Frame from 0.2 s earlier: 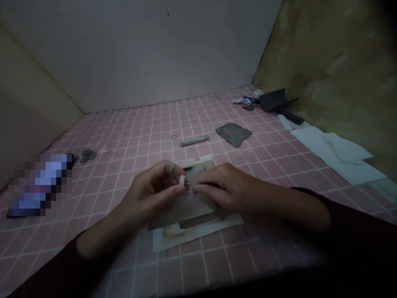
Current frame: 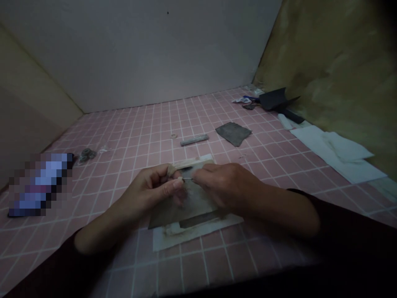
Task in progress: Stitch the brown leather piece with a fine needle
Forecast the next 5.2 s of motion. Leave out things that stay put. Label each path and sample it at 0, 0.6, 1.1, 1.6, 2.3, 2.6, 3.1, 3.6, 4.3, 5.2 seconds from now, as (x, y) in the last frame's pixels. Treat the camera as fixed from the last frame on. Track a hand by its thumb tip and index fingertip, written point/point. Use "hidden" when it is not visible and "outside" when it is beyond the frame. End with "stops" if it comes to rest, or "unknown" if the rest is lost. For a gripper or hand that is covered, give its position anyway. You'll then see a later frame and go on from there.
small pale ring-shaped piece: (177, 175) (178, 177) (178, 175) (178, 177) (180, 177) (180, 177) (180, 176) (182, 179) (180, 179) (184, 184)
thin metal needle tool: (188, 178) (188, 177) (188, 176) (188, 177) (190, 183) (189, 180) (189, 179) (190, 183) (190, 181) (189, 188)
left hand: (183, 182)/(181, 187) (182, 181)/(179, 181) (180, 178)/(178, 183) (183, 182)/(180, 182) (185, 185)/(181, 177) (184, 183)/(181, 181) (184, 182)/(180, 181) (186, 186)/(181, 182) (184, 188)/(180, 182) (184, 190)/(183, 182)
right hand: (205, 185)/(201, 189) (203, 186)/(199, 190) (203, 185)/(198, 188) (204, 186)/(199, 189) (199, 188)/(203, 197) (204, 188)/(201, 193) (204, 187)/(201, 192) (200, 188)/(204, 196) (195, 185)/(198, 195) (194, 189)/(201, 201)

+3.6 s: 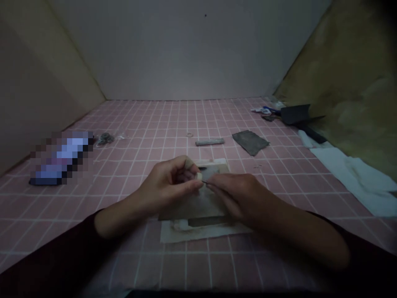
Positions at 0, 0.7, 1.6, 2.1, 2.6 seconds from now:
right hand: (215, 190)/(217, 198) (211, 186)/(213, 195) (210, 189)/(216, 202) (211, 187)/(216, 199) (216, 186)/(209, 190)

